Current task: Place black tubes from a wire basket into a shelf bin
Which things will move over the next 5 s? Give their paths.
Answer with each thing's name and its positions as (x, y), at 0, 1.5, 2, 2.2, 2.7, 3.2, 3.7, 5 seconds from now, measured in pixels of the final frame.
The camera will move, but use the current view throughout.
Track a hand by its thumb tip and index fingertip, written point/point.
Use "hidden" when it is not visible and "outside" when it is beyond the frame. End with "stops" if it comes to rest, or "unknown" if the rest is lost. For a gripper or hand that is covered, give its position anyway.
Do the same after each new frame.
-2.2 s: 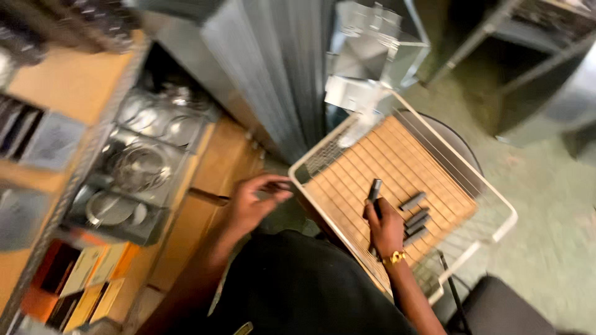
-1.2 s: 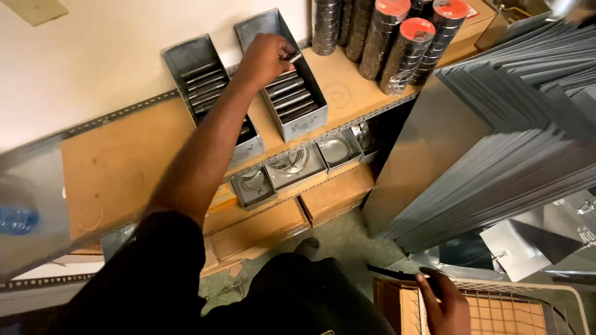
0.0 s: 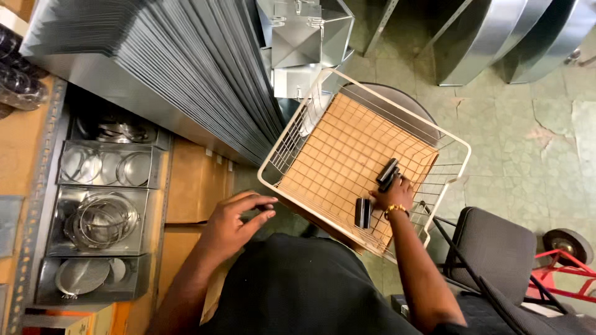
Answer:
black tube: (386, 170) outside outside outside hidden hidden hidden hidden
black tube: (390, 178) (390, 178) (390, 178) (390, 178) (390, 178) (380, 172) (378, 167) outside
left hand: (271, 215)/(277, 202) outside outside outside (180, 212)/(183, 196) (247, 219)/(250, 202) (246, 220)/(246, 202) outside
right hand: (371, 195)/(394, 179) (181, 259)/(145, 192) (192, 198)/(191, 171) (212, 187)/(212, 165) (354, 175)/(363, 182) (372, 191)/(393, 161) (359, 181)/(394, 148) (201, 177)/(205, 169)

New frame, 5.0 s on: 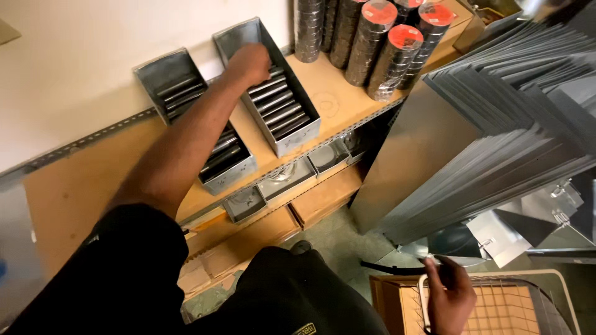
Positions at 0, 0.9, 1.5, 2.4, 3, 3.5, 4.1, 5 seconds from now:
black tube: hidden outside outside (275, 170) (215, 124) hidden hidden hidden
left hand: (268, 76)/(263, 73) (381, 258)/(387, 247) (454, 323)/(457, 305) (267, 181)/(272, 160) (213, 128)/(211, 133) (436, 293)/(440, 281) outside outside
right hand: (429, 262)/(436, 259) outside outside (375, 251)/(380, 218) (404, 250)/(408, 233) (451, 334)/(454, 328) outside outside

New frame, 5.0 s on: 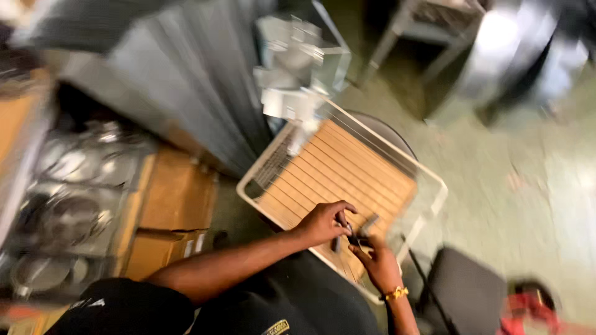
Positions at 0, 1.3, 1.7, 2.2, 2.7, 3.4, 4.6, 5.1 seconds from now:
black tube: (348, 230) outside hidden hidden hidden hidden hidden hidden
black tube: (336, 242) (336, 242) (336, 242) (336, 242) (327, 237) (323, 231) outside hidden
left hand: (348, 233)/(355, 214) outside outside (304, 234)/(305, 220) (334, 230)/(329, 222) (323, 226)/(313, 218) outside outside
right hand: (349, 249)/(358, 235) (157, 206)/(153, 188) (206, 211)/(204, 194) (318, 249)/(318, 240) (376, 275)/(374, 273) (324, 249)/(325, 244) (147, 237)/(143, 230) (187, 228)/(187, 219)

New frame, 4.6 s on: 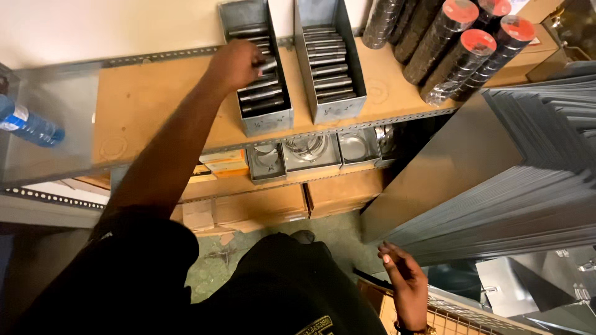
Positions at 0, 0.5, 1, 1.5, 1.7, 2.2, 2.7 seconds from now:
black tube: outside outside outside outside outside outside (392, 241)
left hand: (261, 73)/(263, 62) (310, 105)/(318, 91) outside outside outside outside (379, 245)/(385, 238)
right hand: (386, 259)/(384, 247) (412, 296)/(411, 284) outside outside outside outside (389, 305)/(404, 276)

